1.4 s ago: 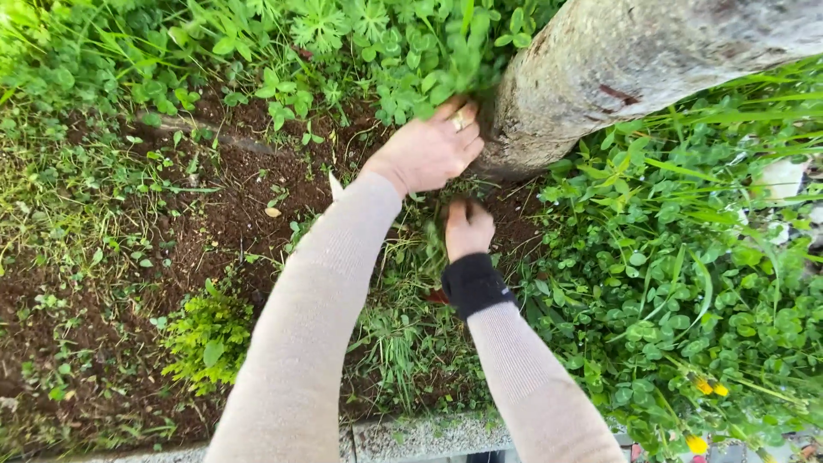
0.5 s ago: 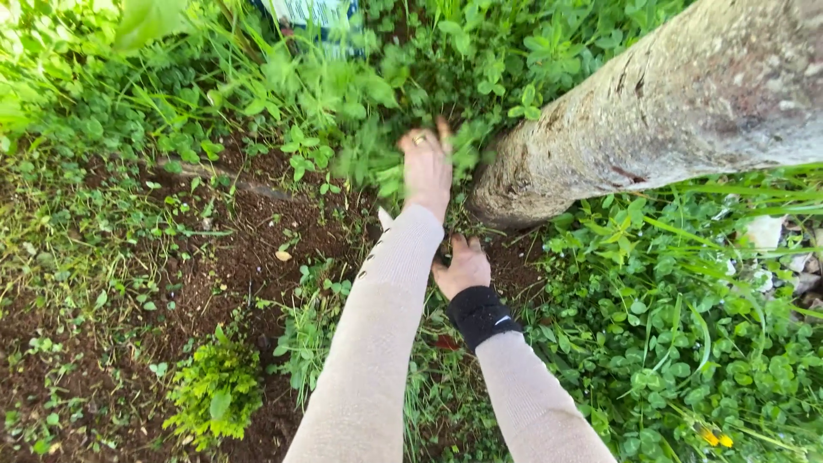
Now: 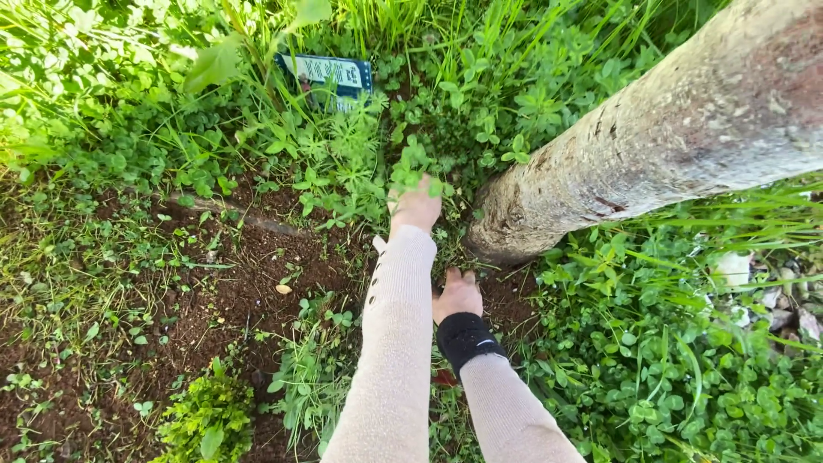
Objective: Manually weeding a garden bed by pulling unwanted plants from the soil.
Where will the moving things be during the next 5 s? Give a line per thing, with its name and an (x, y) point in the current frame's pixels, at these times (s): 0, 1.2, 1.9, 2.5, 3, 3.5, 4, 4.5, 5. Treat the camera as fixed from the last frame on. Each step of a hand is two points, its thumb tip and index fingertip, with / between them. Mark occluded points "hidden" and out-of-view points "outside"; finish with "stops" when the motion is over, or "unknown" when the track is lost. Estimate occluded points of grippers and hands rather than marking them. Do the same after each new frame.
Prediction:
bunch of leafy green weeds: (411, 177) (430, 305) (415, 262) (454, 247) (443, 227) (428, 283) (411, 261) (380, 202) (375, 293)
left hand: (424, 210)/(430, 209) (452, 262)/(466, 240) (435, 247)/(432, 248) (456, 242)/(460, 221) (447, 223)/(443, 216) (436, 297)/(430, 299) (434, 249)/(446, 235) (411, 204)/(405, 189) (410, 290)/(411, 294)
right hand: (433, 292)/(448, 281) (451, 298)/(462, 283) (451, 304)/(460, 287) (449, 298)/(455, 298) (449, 303)/(466, 265) (454, 298)/(465, 271) (454, 301)/(466, 284) (442, 323)/(462, 288) (441, 300)/(467, 275)

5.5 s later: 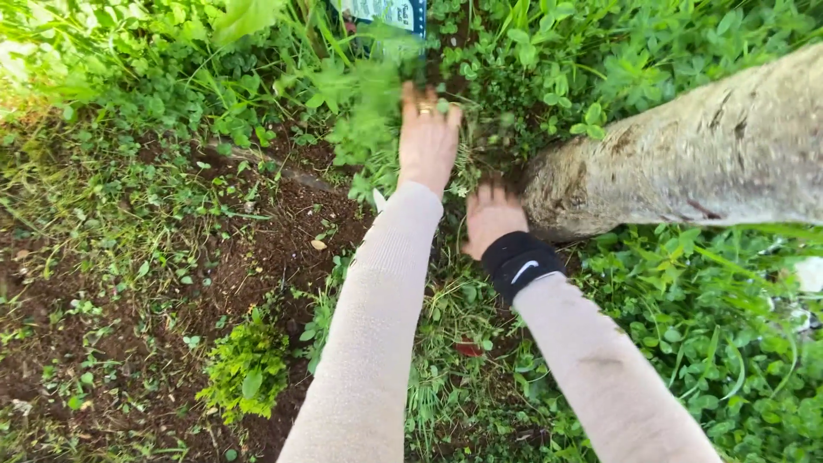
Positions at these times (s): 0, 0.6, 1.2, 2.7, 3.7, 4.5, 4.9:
bunch of leafy green weeds: (411, 144) (404, 140) (400, 191) (382, 182) (331, 132) (342, 108) (348, 111)
left hand: (439, 144)/(449, 114) (422, 150)/(422, 155) (412, 181)/(412, 186) (401, 184)/(398, 187) (372, 141)/(368, 119) (359, 108)/(353, 102) (359, 117)/(357, 124)
right hand: (463, 242)/(482, 199) (467, 218)/(474, 198) (466, 236)/(475, 202) (466, 217)/(474, 195) (463, 252)/(473, 195) (465, 246)/(476, 190) (470, 219)/(480, 190)

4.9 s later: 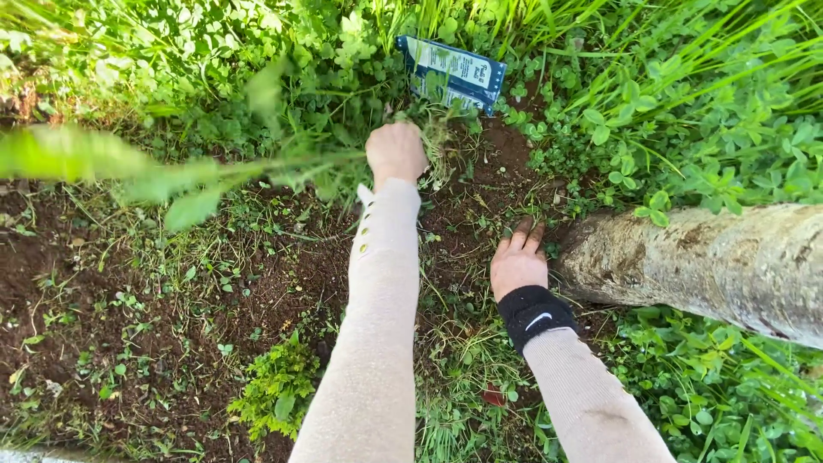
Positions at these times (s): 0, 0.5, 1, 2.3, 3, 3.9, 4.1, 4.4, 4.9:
blue and white plastic packet: (453, 73) (453, 73) (453, 73) (453, 73) (453, 73) (496, 282) (503, 335) (494, 353) (470, 367)
bunch of leafy green weeds: (399, 148) (409, 292) (394, 376) (448, 419) stops
left hand: (405, 151)/(402, 157) (417, 284)/(415, 280) (433, 368)/(389, 358) (462, 392)/(398, 360) (462, 380)/(403, 355) (466, 387)/(404, 359) (462, 386)/(398, 361) (489, 391)/(403, 375) (460, 407)/(391, 384)
right hand: (501, 264)/(514, 237) (507, 273)/(518, 260) (503, 307)/(507, 298) (468, 334)/(512, 336) (482, 330)/(496, 318) (510, 369)/(517, 342) (496, 424)/(503, 401) (484, 415)/(497, 398) (451, 413)/(496, 400)

